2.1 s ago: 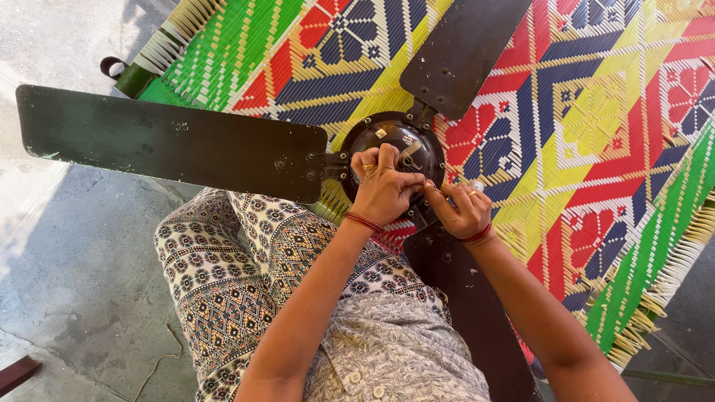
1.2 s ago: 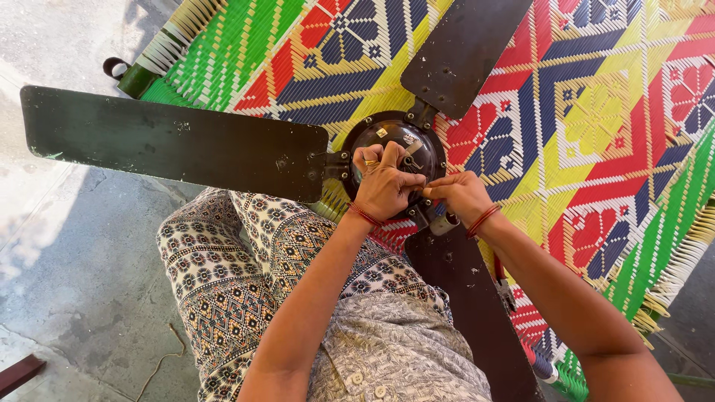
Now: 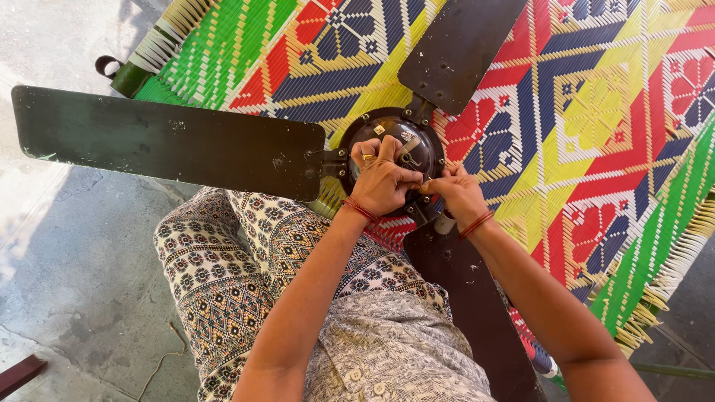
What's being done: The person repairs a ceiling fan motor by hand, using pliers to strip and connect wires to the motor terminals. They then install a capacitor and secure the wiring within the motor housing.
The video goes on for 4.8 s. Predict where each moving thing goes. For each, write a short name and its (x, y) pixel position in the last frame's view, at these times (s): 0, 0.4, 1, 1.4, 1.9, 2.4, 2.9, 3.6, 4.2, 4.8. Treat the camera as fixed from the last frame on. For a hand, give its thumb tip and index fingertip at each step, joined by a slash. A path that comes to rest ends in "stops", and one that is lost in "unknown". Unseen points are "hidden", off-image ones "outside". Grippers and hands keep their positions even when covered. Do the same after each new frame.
red-handled pliers: (490, 240) (490, 240) (490, 240) (490, 240) (490, 240) (490, 240) (490, 240) (490, 240) (511, 243) (521, 244)
white cylindrical capacitor with leads: (444, 224) hidden hidden hidden (438, 198) stops
left hand: (415, 186)/(425, 180) (409, 193)/(416, 186) (411, 195)/(415, 184) (408, 192)/(417, 187) (410, 193)/(415, 185) (410, 192)/(414, 187) (410, 189)/(416, 182) (410, 191)/(412, 185) (409, 191)/(412, 183) (397, 188)/(405, 171)
right hand: (425, 183)/(427, 187) (423, 197)/(429, 182) (422, 189)/(426, 189) (421, 186)/(422, 194) (423, 195)/(427, 178) (422, 194)/(426, 184) (425, 182)/(424, 189) (416, 196)/(423, 182) (447, 196)/(462, 174) (535, 219)/(545, 211)

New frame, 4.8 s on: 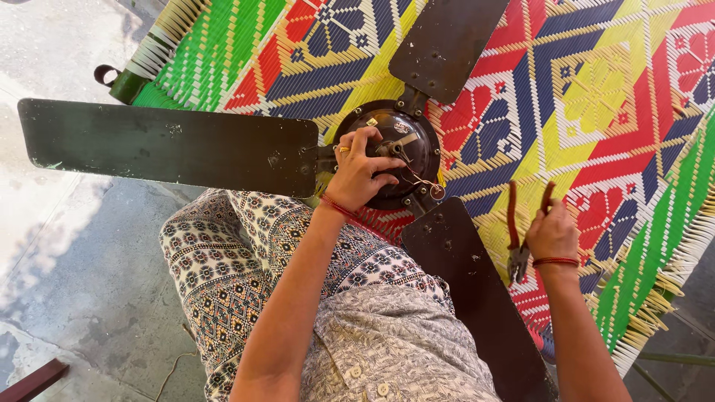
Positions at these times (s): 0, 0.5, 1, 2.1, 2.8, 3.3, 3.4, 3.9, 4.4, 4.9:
red-handled pliers: (522, 237) (513, 210) (453, 247) (445, 236) (440, 231) (438, 233) (438, 233) (436, 236) (438, 235) (457, 210)
left hand: (394, 184)/(400, 166) (446, 233)/(439, 200) (416, 207)/(424, 200) (391, 186)/(401, 173) (389, 187)/(394, 186) (392, 178)/(384, 183) (395, 171)/(390, 182) (398, 177)/(393, 185) (399, 178)/(395, 181) (396, 180)/(395, 177)
right hand: (540, 210)/(551, 201) (550, 213)/(562, 207) (474, 273)/(492, 250) (462, 258)/(438, 236) (462, 251)/(433, 236) (453, 253)/(436, 237) (450, 254)/(436, 240) (441, 264)/(433, 240) (446, 258)/(433, 240) (491, 213)/(442, 229)

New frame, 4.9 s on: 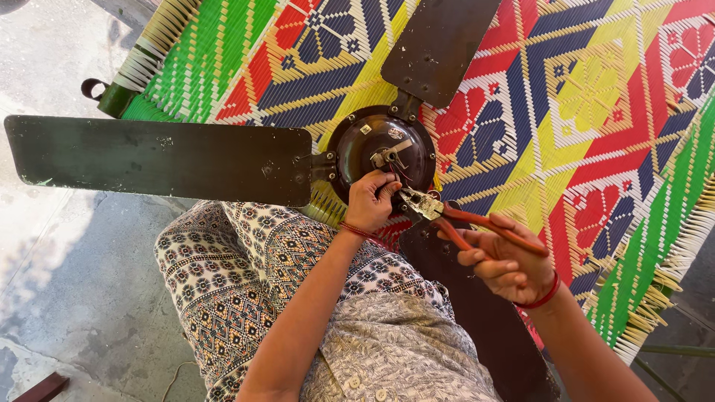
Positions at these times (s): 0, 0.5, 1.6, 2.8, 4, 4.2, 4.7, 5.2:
red-handled pliers: (460, 221) (459, 228) (458, 232) (454, 237) (451, 239) (451, 240) (451, 240) (457, 233)
right hand: (494, 215)/(445, 232) (492, 223)/(439, 233) (490, 226)/(437, 236) (489, 235)/(434, 239) (484, 239)/(429, 241) (485, 240)/(430, 240) (482, 241)/(430, 242) (492, 233)/(439, 238)

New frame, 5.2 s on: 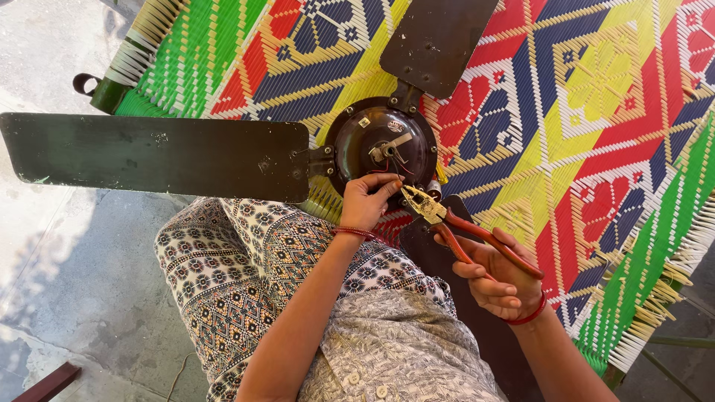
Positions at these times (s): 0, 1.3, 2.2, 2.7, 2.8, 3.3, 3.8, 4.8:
red-handled pliers: (459, 231) (441, 245) (498, 186) (500, 197) stops
right hand: (496, 231)/(440, 236) (474, 255)/(426, 239) (460, 198)/(462, 192) (412, 189)/(414, 180) (414, 189)/(415, 180) (409, 187)/(411, 179) (406, 191)/(410, 182) (415, 178)/(419, 173)

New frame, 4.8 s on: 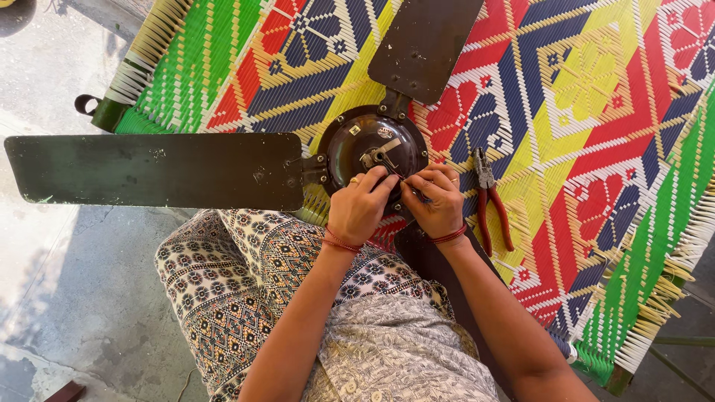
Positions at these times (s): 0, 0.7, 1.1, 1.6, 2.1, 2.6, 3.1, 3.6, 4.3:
left hand: (383, 193)/(393, 178) (402, 174)/(400, 166) (399, 175)/(397, 168) (400, 174)/(398, 167) (397, 176)/(396, 171) (395, 177)/(395, 172) (398, 178)/(397, 171) (397, 178)/(399, 172) (400, 184)/(401, 181)
right hand: (405, 186)/(409, 181) (412, 173)/(410, 169) (410, 175)/(405, 169) (409, 178)/(408, 171) (407, 182)/(406, 175) (405, 173)/(405, 169) (418, 180)/(400, 169) (403, 179)/(398, 170) (418, 184)/(400, 176)

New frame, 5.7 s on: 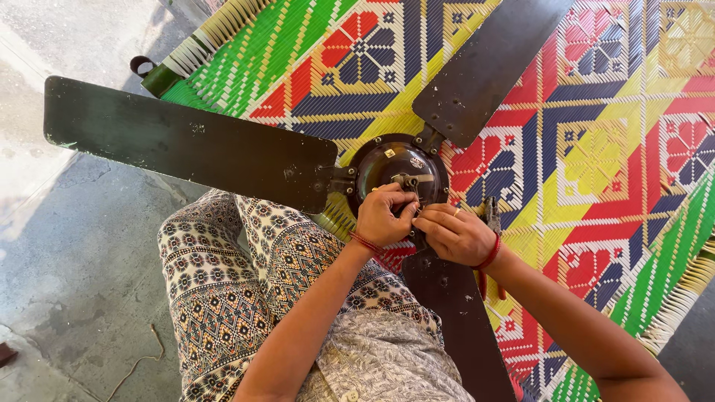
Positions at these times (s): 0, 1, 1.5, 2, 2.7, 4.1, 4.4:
white cylindrical capacitor with leads: hidden hidden (441, 235) (430, 245) (433, 243) (428, 243) (423, 240)
right hand: (427, 229)/(417, 219) (429, 207)/(427, 199) (429, 206)/(424, 208) (430, 208)/(426, 215) (436, 214)/(425, 202) (428, 208)/(425, 209) (425, 207)/(422, 209)

